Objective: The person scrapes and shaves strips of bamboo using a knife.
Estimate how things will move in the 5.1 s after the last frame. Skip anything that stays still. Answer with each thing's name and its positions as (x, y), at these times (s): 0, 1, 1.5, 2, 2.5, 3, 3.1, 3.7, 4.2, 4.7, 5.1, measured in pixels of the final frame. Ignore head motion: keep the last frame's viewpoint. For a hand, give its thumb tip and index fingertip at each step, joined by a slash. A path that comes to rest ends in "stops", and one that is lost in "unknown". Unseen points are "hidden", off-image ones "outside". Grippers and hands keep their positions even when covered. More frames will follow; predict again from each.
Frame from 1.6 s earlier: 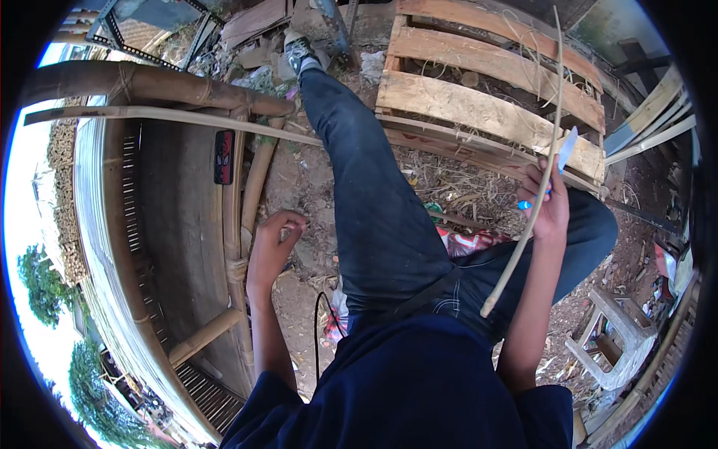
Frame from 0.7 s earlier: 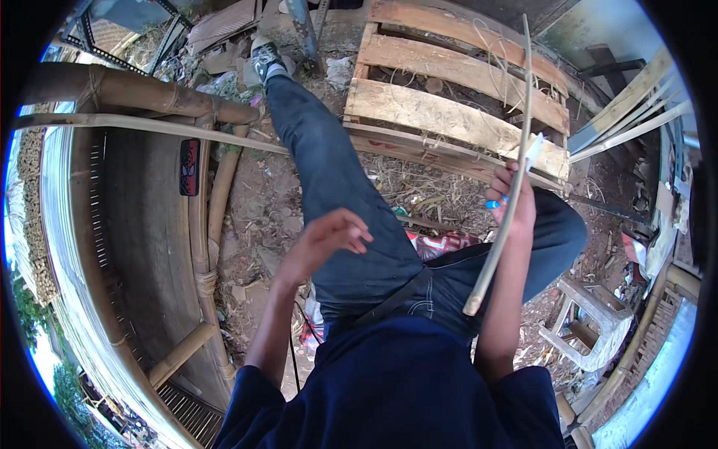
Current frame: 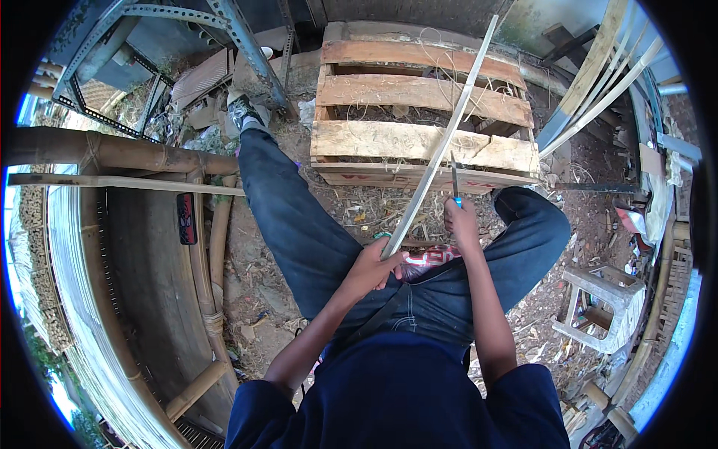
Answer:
long thin bamboo strip: (444, 140) (442, 144) (434, 145) (430, 154) (424, 164) (445, 154) (447, 147) (450, 147) (450, 142) (464, 147) (462, 137)
knife with blue handle: (457, 194) (450, 169) (448, 151) (461, 125) (484, 109) (458, 171) (440, 199) (440, 197) (402, 235) (455, 206) (411, 237)
left hand: (405, 254)/(403, 255) (396, 266)/(386, 266) (388, 278)/(379, 280) (376, 294)/(365, 297) (356, 316)/(341, 321) (368, 291)/(365, 301) (375, 278)/(369, 288) (391, 276)/(384, 279) (389, 266)/(382, 260) (406, 270)/(403, 275) (406, 254)/(397, 251)
right hand: (442, 199)/(442, 211) (450, 176)/(459, 184) (456, 157)/(463, 164) (469, 133)/(475, 138) (493, 123)/(495, 128) (458, 179)/(464, 184) (439, 203)/(446, 207) (440, 203)/(449, 210) (416, 234)/(422, 233) (453, 209)/(460, 216) (421, 234)/(428, 236)

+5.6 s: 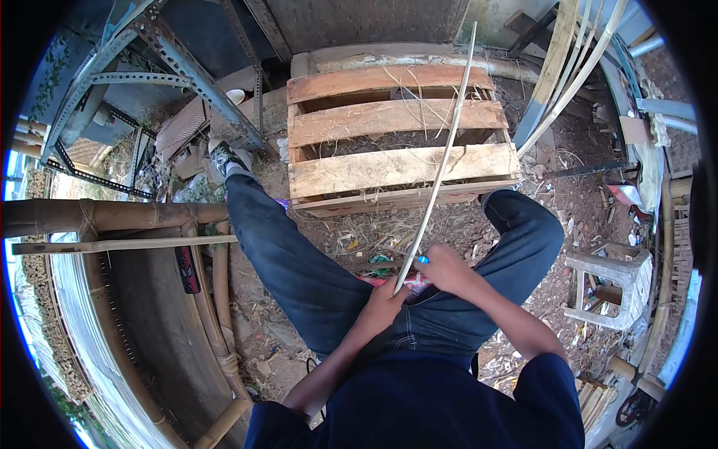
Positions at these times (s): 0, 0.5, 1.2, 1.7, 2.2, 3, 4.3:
long thin bamboo strip: (445, 159) (443, 151) (474, 174) (443, 145) (425, 146) (427, 151) (417, 139)
knife with blue handle: (415, 260) (406, 260) (472, 201) (428, 232) (393, 257) (401, 260) (392, 231)
left hand: (409, 285)/(405, 290) (403, 275)/(397, 269) (425, 291)/(420, 292) (406, 275)/(402, 282) (394, 271)/(391, 274) (400, 277)/(393, 275) (387, 257)/(378, 252)
right hand: (420, 259)/(432, 262) (415, 259)/(422, 258) (468, 201)/(474, 209) (425, 237)/(431, 242) (400, 262)/(408, 264) (408, 266)/(417, 267) (400, 231)/(407, 229)

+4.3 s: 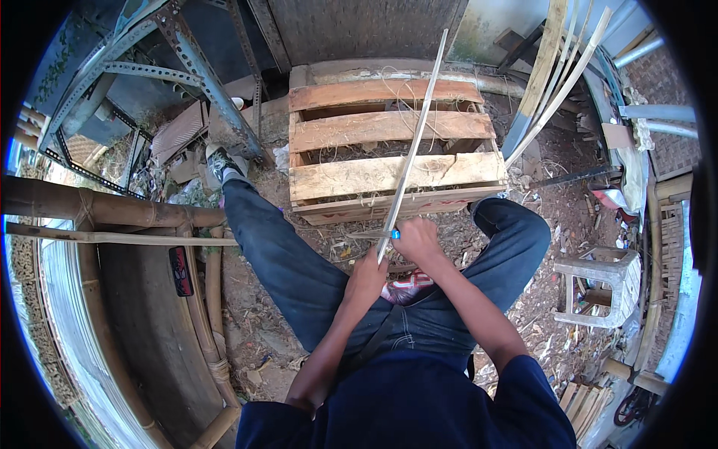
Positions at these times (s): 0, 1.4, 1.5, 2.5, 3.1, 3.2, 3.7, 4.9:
long thin bamboo strip: (414, 147) (429, 161) (445, 179) (404, 156) (408, 173) (423, 174) (411, 167) (398, 164)
knife with blue handle: (388, 235) (417, 230) (467, 193) (394, 259) (395, 274) (403, 273) (400, 277) (399, 263)
left hand: (384, 259)/(376, 255) (400, 288)/(394, 286) (411, 304)/(402, 305) (391, 295)/(385, 296) (400, 310)/(387, 313) (405, 308)/(393, 311) (404, 313)/(393, 318) (405, 301)/(399, 304)
right hand: (396, 235)/(403, 234) (432, 230)/(437, 235) (459, 202)/(464, 209) (393, 263)/(399, 266) (395, 278)/(400, 276) (405, 277)/(409, 276) (401, 280)/(405, 280) (399, 267)/(404, 270)

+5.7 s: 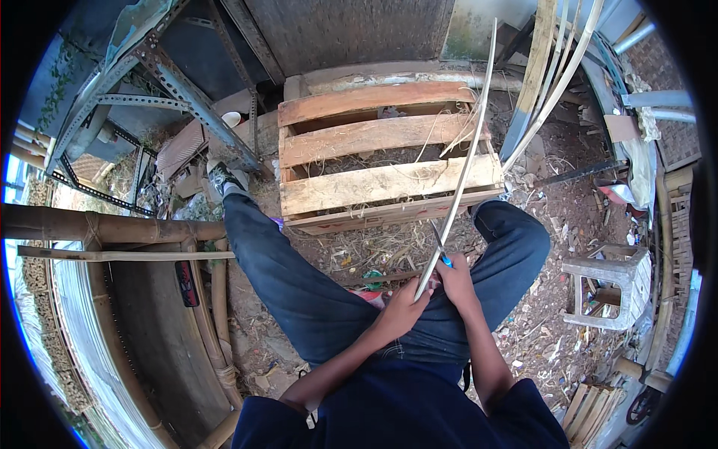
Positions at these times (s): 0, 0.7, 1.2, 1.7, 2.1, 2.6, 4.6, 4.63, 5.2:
long thin bamboo strip: (468, 163) (411, 171) (416, 171) (422, 167) (420, 165) (443, 178) (428, 160) (427, 160) (452, 184)
knife with blue handle: (443, 254) (374, 280) (422, 232) (388, 280) (406, 239) (442, 241) (394, 264) (394, 263) (478, 167)
left hand: (431, 291)/(427, 286) (385, 297)/(377, 292) (392, 297)/(381, 297) (392, 294)/(387, 290) (393, 299)/(386, 293) (395, 303)/(389, 297) (389, 287)/(385, 278) (389, 286)/(385, 277) (396, 306)/(392, 299)
right hand: (434, 262)/(436, 272) (381, 282)/(389, 284) (421, 237)/(432, 242) (392, 280)/(401, 282) (424, 236)/(430, 239) (435, 242)/(443, 248) (402, 263)/(408, 263) (402, 262)/(408, 261) (477, 174)/(483, 180)

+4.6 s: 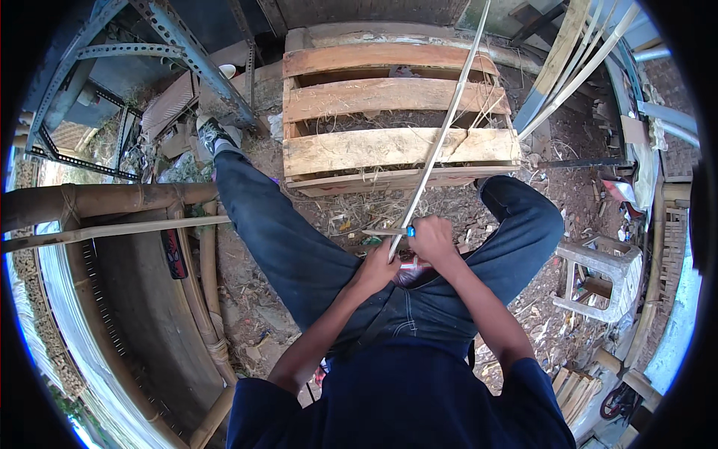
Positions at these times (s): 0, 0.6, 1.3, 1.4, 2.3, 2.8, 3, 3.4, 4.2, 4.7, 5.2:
long thin bamboo strip: (447, 127) (471, 155) (464, 141) (460, 139) (440, 119) (442, 129) (442, 126) (447, 130) (455, 133) (455, 129) (447, 122)
knife with blue handle: (403, 232) (497, 141) (410, 236) (404, 244) (411, 193) (451, 200) (403, 249) (459, 167) (431, 216) (413, 248) (407, 247)
left hand: (397, 257)/(392, 247) (404, 279)/(400, 271) (405, 261)/(399, 255) (405, 262)/(399, 256) (398, 251)/(391, 245) (408, 258)/(398, 256) (407, 261)/(398, 258) (406, 266)/(397, 259) (408, 268)/(400, 258) (410, 263)/(401, 256) (409, 261)/(399, 256)
right hand: (412, 232)/(417, 231) (497, 148)/(501, 155) (411, 239)/(417, 242) (405, 246)/(412, 248) (418, 197)/(425, 201) (449, 202)/(456, 206) (406, 252)/(412, 252) (464, 172)/(471, 182) (435, 218)/(440, 221) (414, 252)/(421, 252) (408, 251)/(412, 253)

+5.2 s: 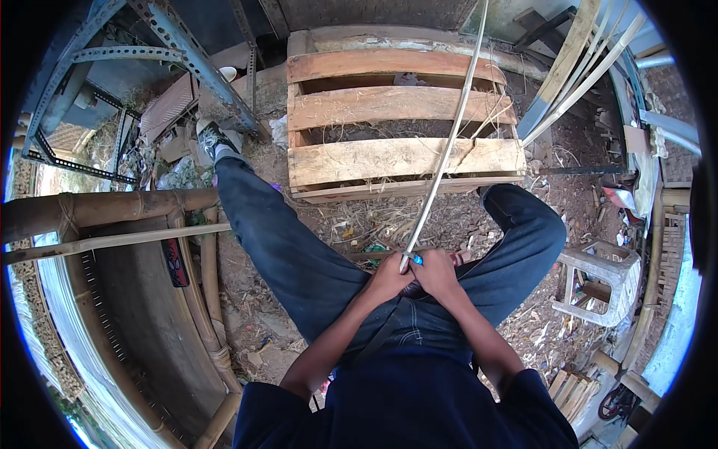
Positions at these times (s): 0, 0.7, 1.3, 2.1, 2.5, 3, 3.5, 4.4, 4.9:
long thin bamboo strip: (454, 131) (449, 138) (471, 145) (451, 136) (493, 151) (465, 145) (460, 139) stops
knife with blue handle: (413, 257) (464, 193) (440, 245) (407, 243) (465, 209) (422, 253) (420, 228) (461, 184) (417, 240)
right hand: (414, 261)/(418, 263) (463, 196)/(467, 204) (437, 248)/(442, 252) (417, 240)/(422, 242) (456, 214)/(457, 224) (421, 253)/(428, 257) (424, 230)/(429, 231) (462, 189)/(468, 195) (426, 246)/(434, 246)

